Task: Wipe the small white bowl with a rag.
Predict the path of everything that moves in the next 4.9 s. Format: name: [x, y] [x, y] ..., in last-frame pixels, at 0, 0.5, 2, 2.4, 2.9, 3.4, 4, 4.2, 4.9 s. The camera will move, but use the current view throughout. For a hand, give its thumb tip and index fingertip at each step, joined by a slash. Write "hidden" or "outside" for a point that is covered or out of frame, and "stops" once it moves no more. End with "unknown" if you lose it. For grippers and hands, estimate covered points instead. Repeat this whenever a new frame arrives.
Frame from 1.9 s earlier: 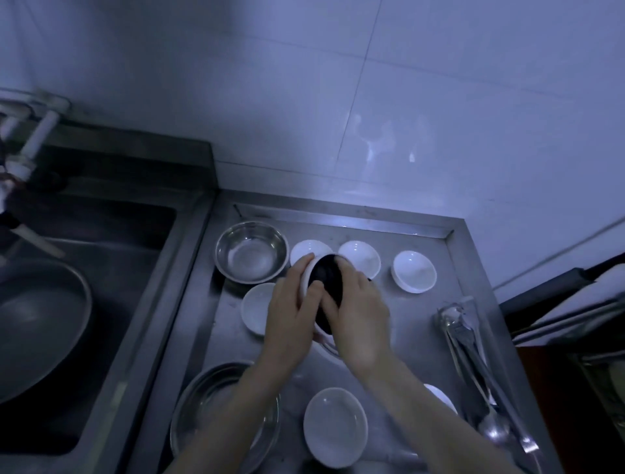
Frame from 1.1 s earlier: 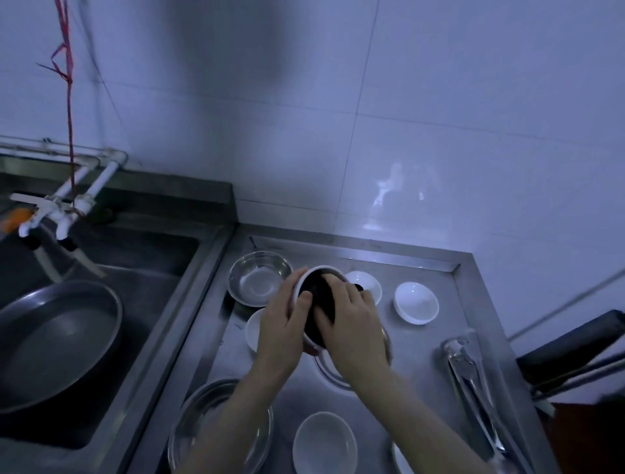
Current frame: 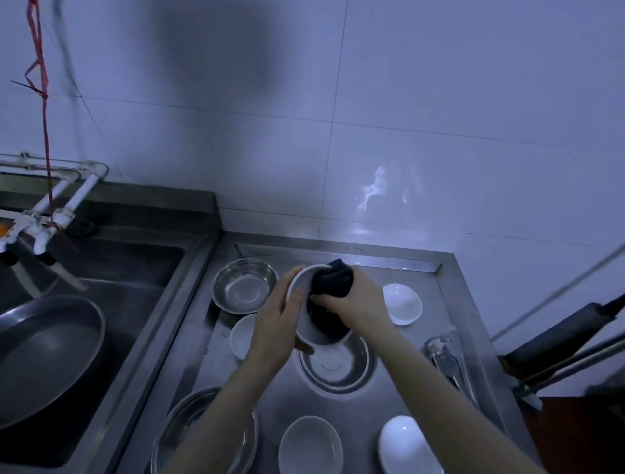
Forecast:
small white bowl: [317, 306] [310, 312] [310, 312] [312, 295] [309, 300] [307, 291] [305, 302] [299, 316] [307, 288]
black and yellow rag: [330, 293] [324, 314] [331, 311] [320, 317] [319, 323] [311, 319] [315, 328] [315, 322] [314, 320]
left hand: [303, 284]/[311, 267] [289, 288]/[301, 272] [301, 284]/[314, 267] [288, 282]/[298, 273] [283, 304]/[289, 279] [280, 279]/[290, 262] [282, 305]/[293, 281] [298, 290]/[300, 267] [280, 299]/[273, 269]
right hand: [313, 296]/[332, 279] [324, 303]/[335, 287] [323, 288]/[317, 264] [322, 303]/[332, 287] [326, 303]/[337, 287] [311, 300]/[324, 293] [323, 305]/[328, 288] [321, 301]/[315, 279] [325, 295]/[335, 286]

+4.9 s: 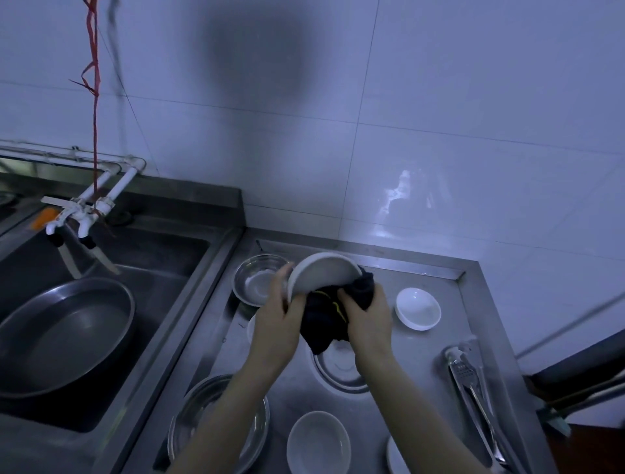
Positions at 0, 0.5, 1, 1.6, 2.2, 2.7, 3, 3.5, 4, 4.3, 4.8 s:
small white bowl: [324, 281] [321, 283] [314, 288] [303, 286] [301, 277] [295, 279] [297, 285] [291, 294] [293, 288] [289, 304] [281, 299]
black and yellow rag: [329, 313] [325, 316] [320, 312] [317, 306] [321, 319] [315, 318] [343, 336] [304, 340] [314, 318] [318, 333] [298, 344]
left hand: [298, 290]/[292, 261] [297, 296]/[294, 262] [296, 272]/[281, 243] [289, 252]/[300, 268] [288, 261]/[287, 246] [287, 267]/[287, 247] [284, 264]/[286, 239] [270, 269]/[281, 256] [269, 266]/[280, 245] [250, 259]/[287, 256] [250, 265]/[284, 257]
right hand: [341, 289]/[352, 281] [340, 291]/[349, 282] [340, 295]/[344, 267] [309, 324]/[321, 283] [321, 303]/[333, 261] [314, 307]/[325, 266] [330, 282]/[324, 244] [312, 298]/[309, 262] [320, 280]/[323, 243] [284, 306]/[269, 279] [280, 289]/[264, 264]

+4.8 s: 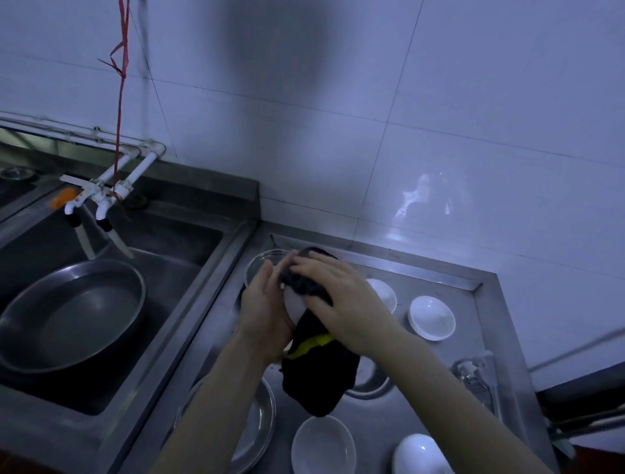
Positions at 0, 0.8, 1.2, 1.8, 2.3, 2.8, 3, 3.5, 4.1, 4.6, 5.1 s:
small white bowl: [301, 301] [313, 299] [284, 296] [294, 297] [308, 284] [358, 298] [379, 318] [423, 351] [446, 398] stops
small white bowl: [424, 463] [424, 463] [424, 463] [424, 463] [424, 463] [424, 463] [424, 463] [424, 463] [424, 463] [424, 463] [425, 444]
black and yellow rag: [318, 352] [340, 347] [295, 308] [304, 331] [311, 353] [356, 349] [387, 379] [528, 424] [571, 450] [565, 456] [582, 472]
left hand: [272, 264]/[306, 258] [294, 274]/[306, 259] [270, 266]/[289, 259] [284, 276]/[297, 260] [291, 260]/[295, 251] [349, 291]/[351, 277] [357, 311]/[364, 289] [398, 359]/[403, 354] [423, 406]/[431, 403] [423, 452]/[402, 420] [399, 454]/[395, 431]
right hand: [304, 292]/[287, 265] [345, 293]/[335, 253] [300, 307]/[288, 270] [316, 287]/[304, 254] [327, 323]/[327, 282] [382, 309]/[388, 286] [414, 325]/[414, 303] [524, 357]/[532, 347] [568, 427]/[567, 392] [561, 420]/[562, 409] [573, 409]/[587, 413]

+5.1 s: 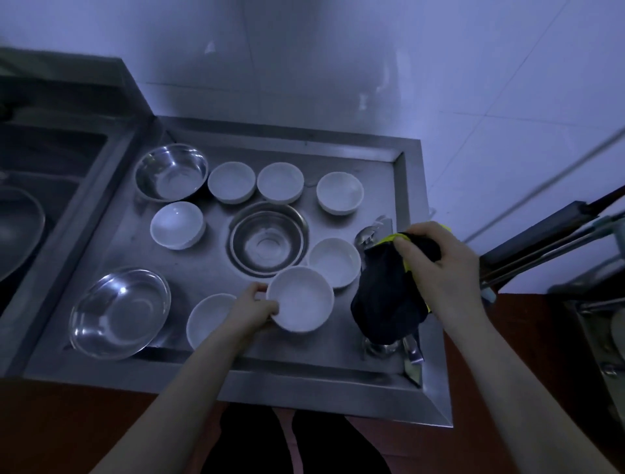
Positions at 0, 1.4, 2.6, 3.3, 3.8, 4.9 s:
small white bowl: [300, 299] [99, 215] [154, 203] [139, 193] [145, 200] [167, 226]
black and yellow rag: [391, 289] [124, 246] [163, 263] [147, 251] [186, 221] [194, 279]
left hand: [275, 310]/[275, 293] [83, 214]/[77, 187] [139, 210]/[127, 177] [119, 190]/[119, 170] [133, 195]/[138, 182] [145, 196]/[162, 187]
right hand: [398, 237]/[401, 236] [108, 278]/[136, 243] [161, 227]/[185, 247] [120, 241]/[124, 252] [129, 227]/[127, 202] [219, 216]/[191, 149]

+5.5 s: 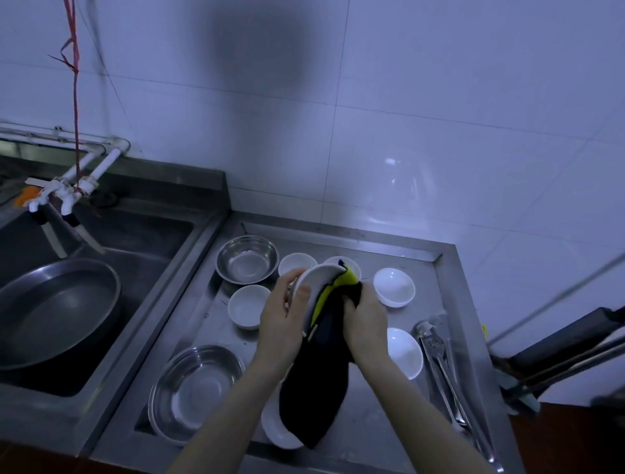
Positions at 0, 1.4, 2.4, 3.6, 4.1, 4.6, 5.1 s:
small white bowl: [320, 295] [323, 292] [320, 289] [317, 287] [326, 286] [333, 290] [337, 279]
black and yellow rag: [320, 357] [348, 316] [313, 340] [323, 346] [335, 339] [324, 344] [323, 337]
left hand: [305, 282]/[310, 271] [318, 267]/[323, 260] [318, 268]/[319, 264] [298, 287]/[305, 261] [296, 290]/[303, 272] [300, 292]/[302, 283] [303, 288]/[308, 276]
right hand: [347, 295]/[350, 294] [351, 263]/[343, 255] [347, 286]/[333, 260] [335, 289]/[321, 268] [347, 285]/[332, 263] [361, 282]/[349, 260] [369, 283]/[361, 260]

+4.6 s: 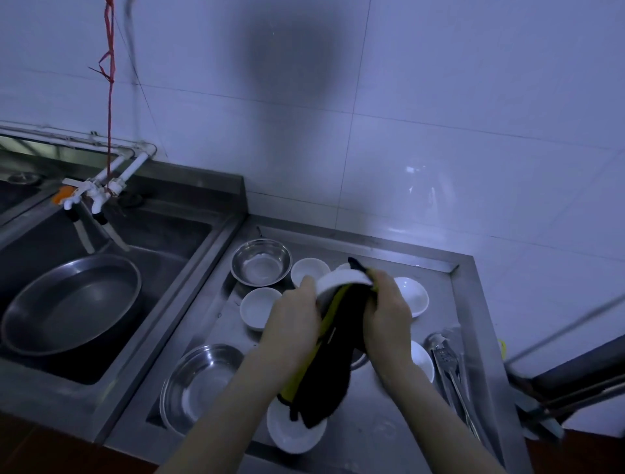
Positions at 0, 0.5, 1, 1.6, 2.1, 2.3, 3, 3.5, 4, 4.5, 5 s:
small white bowl: [342, 296] [346, 286] [350, 283] [348, 279] [351, 279] [330, 287] [319, 278] [325, 285] [320, 279] [323, 284] [316, 293]
black and yellow rag: [330, 350] [330, 343] [336, 332] [335, 331] [349, 316] [343, 320] [330, 333] [354, 327] [338, 310] [350, 324] [326, 281]
left hand: [309, 297]/[312, 288] [312, 293]/[318, 282] [322, 295]/[321, 277] [324, 289]/[320, 280] [323, 271]/[311, 261] [315, 267]/[331, 278] [312, 264]/[309, 250] [318, 274]/[311, 241] [304, 252]/[318, 237] [306, 264]/[315, 237] [280, 239]/[313, 250]
right hand: [370, 290]/[359, 267] [378, 291]/[371, 268] [377, 293]/[371, 277] [379, 289]/[371, 272] [391, 285]/[383, 256] [359, 299]/[355, 267] [346, 308]/[340, 268] [370, 304]/[351, 279] [346, 294]/[330, 254] [366, 292]/[345, 264] [339, 298]/[306, 276]

